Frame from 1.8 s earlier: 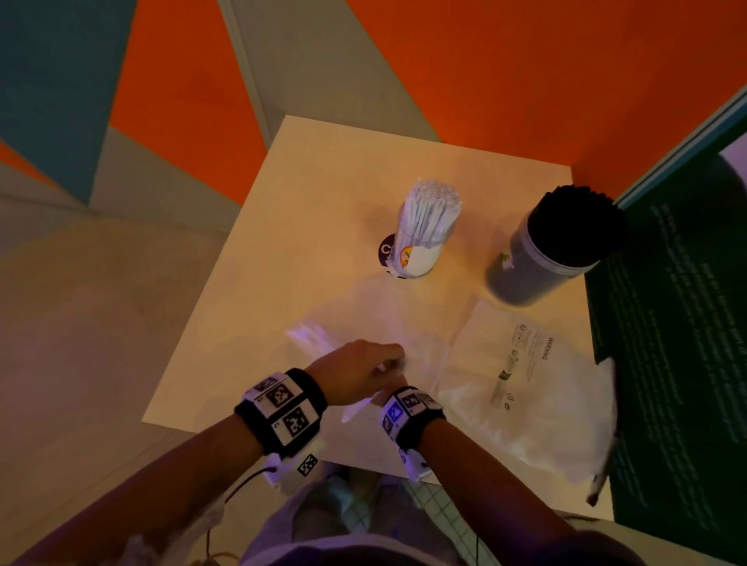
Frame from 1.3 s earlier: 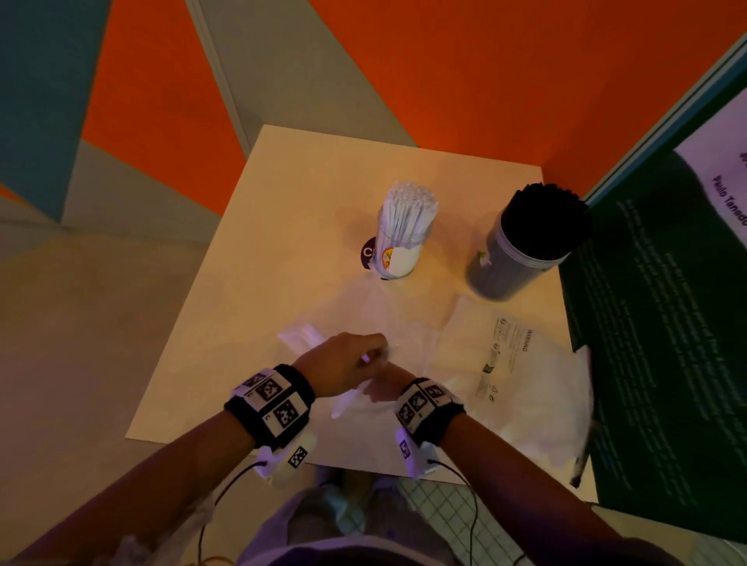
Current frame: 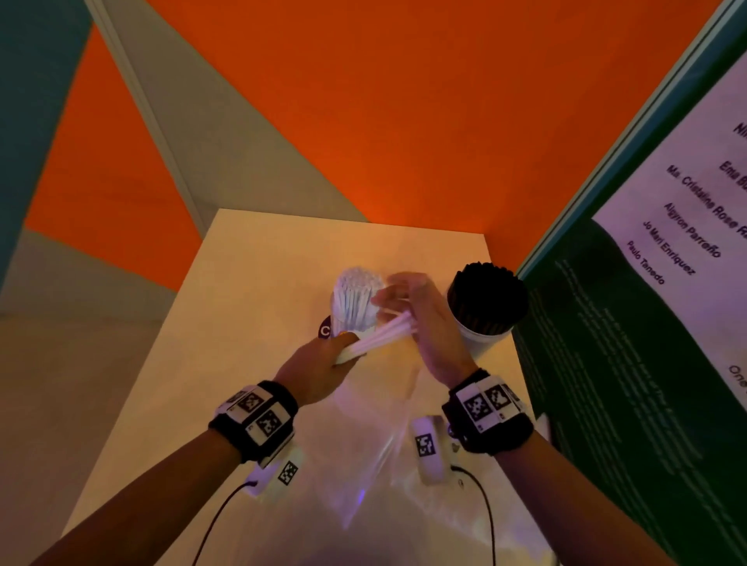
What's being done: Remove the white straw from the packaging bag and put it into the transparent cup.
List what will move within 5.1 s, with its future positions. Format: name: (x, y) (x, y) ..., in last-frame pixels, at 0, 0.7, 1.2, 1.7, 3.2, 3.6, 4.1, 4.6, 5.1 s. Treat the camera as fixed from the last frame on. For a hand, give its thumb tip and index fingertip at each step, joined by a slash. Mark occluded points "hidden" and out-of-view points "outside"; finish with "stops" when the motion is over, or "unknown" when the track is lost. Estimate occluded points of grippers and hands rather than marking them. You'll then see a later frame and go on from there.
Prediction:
bunch of white straws: (376, 338) (375, 262) (372, 272) hidden hidden hidden hidden hidden hidden
clear plastic packaging bag: (356, 438) (356, 438) (356, 438) (356, 438) (356, 438) (291, 434) (272, 413) (280, 432) (295, 439)
left hand: (359, 355)/(363, 346) (359, 324)/(329, 266) (365, 322)/(338, 267) (369, 312)/(350, 257) (311, 437)/(310, 415) (242, 434)/(270, 397) (240, 481)/(263, 472) (244, 533)/(244, 517) (238, 559)/(264, 531)
right hand: (405, 280)/(384, 290) (385, 231)/(386, 222) (382, 239)/(374, 237) (352, 313)/(384, 267) (363, 415)/(367, 408) (339, 489)/(317, 478) (287, 487)/(275, 470) (274, 510)/(274, 495) (285, 501)/(280, 500)

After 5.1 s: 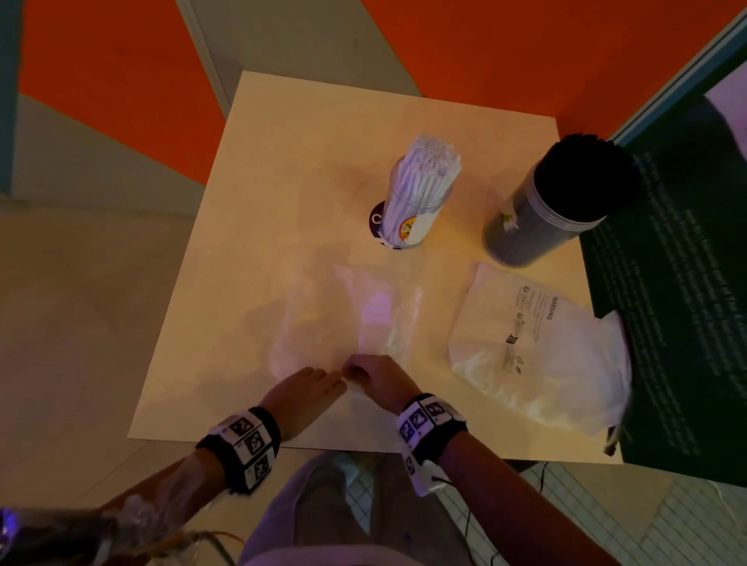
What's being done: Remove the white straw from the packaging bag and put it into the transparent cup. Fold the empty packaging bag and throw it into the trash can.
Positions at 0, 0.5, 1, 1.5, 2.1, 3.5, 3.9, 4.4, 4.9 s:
clear plastic packaging bag: (350, 323) (344, 329) (332, 334) (346, 350) (357, 354) hidden hidden hidden hidden
frosted printed bag with black zipper: (539, 350) (539, 350) (539, 350) (539, 350) (539, 350) (466, 326) (471, 325) (499, 336) (482, 335)
left hand: (310, 420)/(332, 399) (325, 377)/(332, 371) (328, 364)/(334, 366) (339, 380)/(341, 361) (336, 351)/(347, 339) (447, 381)/(459, 350) (446, 367)/(471, 350) (438, 394)/(465, 374) (454, 403)/(458, 368)
right hand: (350, 375)/(345, 375) (351, 385)/(349, 371) (357, 401)/(353, 377) (366, 373)/(356, 358) (368, 359)/(368, 348) (493, 392)/(485, 365) (480, 411)/(463, 396) (459, 389)/(468, 368) (478, 369)/(472, 369)

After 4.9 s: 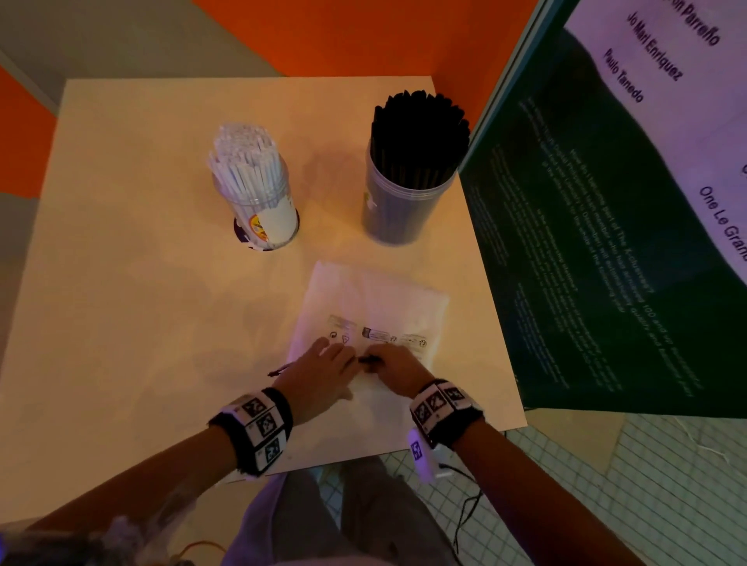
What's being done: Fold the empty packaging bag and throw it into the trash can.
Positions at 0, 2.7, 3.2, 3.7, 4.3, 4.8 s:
frosted printed bag with black zipper: (369, 324) hidden (487, 391) hidden hidden hidden
transparent cup of white straws: (256, 194) (256, 194) (256, 194) (256, 194) (227, 187) (217, 142)
tall container of black straws: (412, 170) (412, 170) (412, 170) (412, 170) (355, 178) (290, 127)

